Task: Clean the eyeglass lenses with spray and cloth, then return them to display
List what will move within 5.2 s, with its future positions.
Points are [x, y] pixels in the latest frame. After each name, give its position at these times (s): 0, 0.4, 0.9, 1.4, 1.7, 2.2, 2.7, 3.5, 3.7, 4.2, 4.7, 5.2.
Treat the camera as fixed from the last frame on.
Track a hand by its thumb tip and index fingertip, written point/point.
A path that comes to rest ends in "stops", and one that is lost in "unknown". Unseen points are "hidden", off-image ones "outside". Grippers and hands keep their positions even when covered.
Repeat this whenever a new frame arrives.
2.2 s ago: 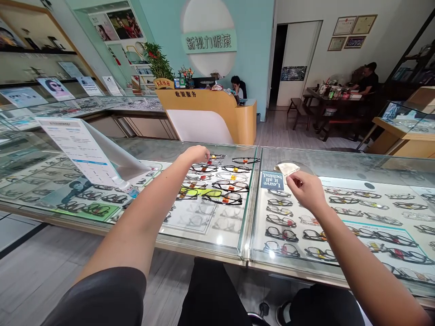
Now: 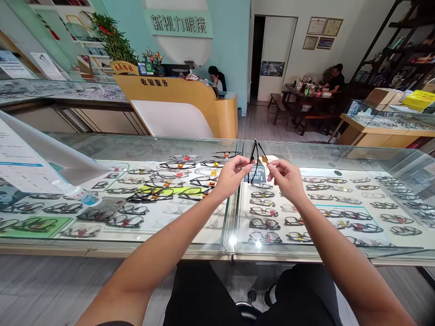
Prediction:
black round eyeglasses with yellow tag: [256, 160] [254, 160] [255, 162] [254, 161] [248, 160] [256, 161] [265, 160] [273, 159] [275, 158] [273, 155] [262, 167] [256, 175]
small spray bottle: [84, 197] [84, 197] [84, 197] [84, 197] [84, 197] [84, 197] [84, 197] [76, 193] [75, 187] [233, 151] [234, 172] [238, 177]
left hand: [255, 166]/[249, 166] [251, 165]/[249, 165] [254, 167]/[252, 167] [253, 167]/[251, 167] [250, 161]/[245, 163] [255, 170]/[251, 170] [236, 174]/[239, 173] [97, 195]/[78, 193] [98, 189]/[86, 189] [244, 160]/[238, 158] [228, 150]/[239, 178] [243, 160]/[243, 182]
right hand: [268, 166]/[266, 169] [284, 158]/[284, 147] [262, 175]/[256, 162] [263, 174]/[263, 167] [269, 170]/[269, 172] [254, 182]/[254, 169] [260, 176]/[258, 166] [267, 172]/[265, 162] [268, 170]/[266, 161] [266, 170]/[263, 162] [259, 178]/[253, 171] [257, 185]/[245, 180]

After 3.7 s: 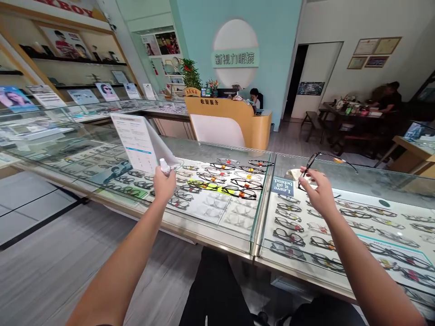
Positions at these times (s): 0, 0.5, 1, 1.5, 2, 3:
black round eyeglasses with yellow tag: [308, 168] [306, 166] [295, 174] [290, 179] [288, 180] [299, 171]
small spray bottle: [164, 168] [271, 158] [271, 174] [272, 179] [273, 179] [286, 184]
left hand: [176, 172]/[170, 171] [281, 167]/[275, 164] [270, 156]/[274, 180] [280, 166]/[277, 184] [280, 167]/[278, 185] [290, 180]/[279, 196]
right hand: [300, 178]/[299, 170] [298, 178]/[296, 171] [292, 182]/[287, 177] [290, 187]/[280, 182] [288, 189]/[277, 184] [298, 178]/[288, 173]

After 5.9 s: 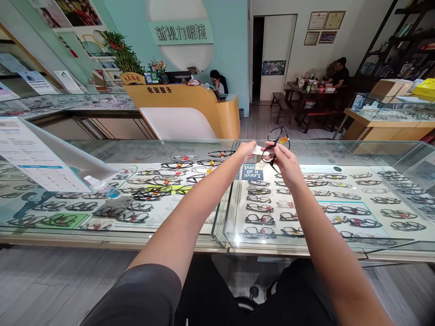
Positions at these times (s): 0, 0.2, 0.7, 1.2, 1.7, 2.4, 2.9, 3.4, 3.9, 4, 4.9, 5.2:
black round eyeglasses with yellow tag: [274, 146] [274, 145] [258, 156] [251, 154] [240, 107] [243, 121] [239, 122] [236, 124] [227, 123] [226, 124] [230, 129] [237, 125]
cream cleaning cloth: [258, 150] [253, 145] [224, 153] [220, 151] [224, 112] [229, 109] [232, 113] [238, 107] [227, 108] [226, 108] [228, 117] [230, 115]
left hand: [260, 142]/[257, 144] [249, 138]/[249, 139] [219, 147]/[221, 149] [219, 145]/[220, 144] [220, 97]/[219, 99] [228, 103]/[233, 111] [238, 108]/[227, 107] [232, 103]/[235, 116] [224, 105]/[225, 117] [224, 106]/[224, 117] [228, 105]/[227, 117] [218, 101]/[228, 117]
right hand: [273, 148]/[265, 145] [275, 147]/[266, 145] [261, 158]/[251, 157] [254, 156]/[245, 156] [242, 102]/[231, 111] [242, 114]/[233, 127] [240, 119]/[230, 131] [239, 118]/[231, 130] [227, 119]/[222, 137] [225, 122]/[222, 141] [227, 127]/[224, 147] [235, 117]/[231, 141]

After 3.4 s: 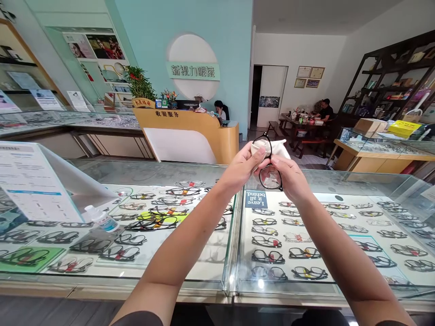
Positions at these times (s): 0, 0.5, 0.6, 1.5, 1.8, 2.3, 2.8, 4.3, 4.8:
black round eyeglasses with yellow tag: [266, 163] [261, 164] [261, 165] [263, 169] [269, 166] [263, 170] [282, 147] [276, 146] [282, 154]
cream cleaning cloth: [269, 149] [264, 152] [263, 153] [262, 159] [264, 157] [262, 159] [263, 164] [267, 168] [271, 174]
left hand: [268, 148]/[263, 154] [266, 152]/[258, 157] [267, 153]/[257, 158] [266, 151]/[257, 157] [258, 147]/[258, 156] [253, 139]/[255, 156] [260, 146]/[264, 162] [280, 163]/[276, 158] [271, 152]/[274, 166]
right hand: [270, 159]/[260, 168] [263, 161]/[254, 175] [262, 164]/[254, 179] [262, 167]/[254, 184] [270, 159]/[262, 179] [258, 163]/[250, 180] [290, 145]/[274, 154] [279, 147]/[263, 147] [283, 152]/[270, 153]

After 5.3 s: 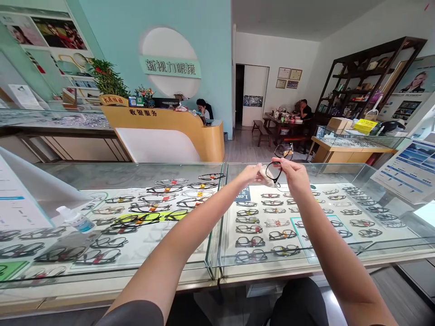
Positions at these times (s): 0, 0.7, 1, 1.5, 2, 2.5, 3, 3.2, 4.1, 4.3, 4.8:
black round eyeglasses with yellow tag: [279, 161] [259, 180] [245, 175] [237, 172] [241, 174] [243, 175] [244, 175] [244, 174] [244, 184] [243, 185] [242, 175]
left hand: [264, 163]/[266, 172] [254, 186]/[245, 160] [239, 181]/[224, 163] [232, 177]/[215, 167] [237, 182]/[219, 167] [237, 183]/[222, 167] [238, 182]/[225, 166] [237, 180]/[224, 165] [244, 190]/[236, 164] [243, 189]/[235, 162] [245, 180]/[244, 184]
right hand: [280, 160]/[273, 161] [259, 174]/[259, 190] [265, 157]/[259, 166] [259, 170]/[256, 173] [260, 170]/[260, 174] [262, 170]/[261, 173] [262, 170]/[264, 175] [262, 171]/[263, 174] [246, 183]/[246, 188] [245, 185]/[243, 188] [245, 180]/[245, 180]

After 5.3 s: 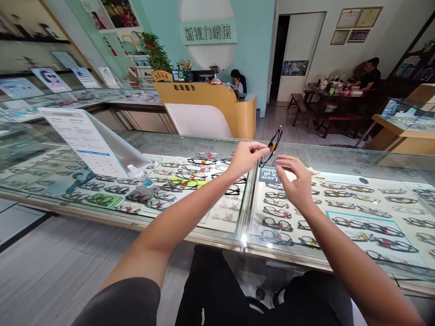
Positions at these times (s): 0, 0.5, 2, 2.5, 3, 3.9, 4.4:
black round eyeglasses with yellow tag: [271, 147] [218, 141] [209, 151] stops
display drawer with pink packets: hidden hidden [172, 251] [174, 255] [171, 267] stops
left hand: [271, 149]/[268, 151] [216, 141]/[215, 141] [205, 239]/[205, 243] [203, 247]/[203, 251] [211, 273]/[206, 286] [225, 175]/[223, 181] [243, 154]/[245, 155]
right hand: [279, 167]/[274, 164] [278, 169]/[278, 175] [273, 176]/[274, 179] [269, 179]/[271, 183] [271, 177]/[272, 182] [274, 175]/[275, 181] [274, 173]/[276, 181]

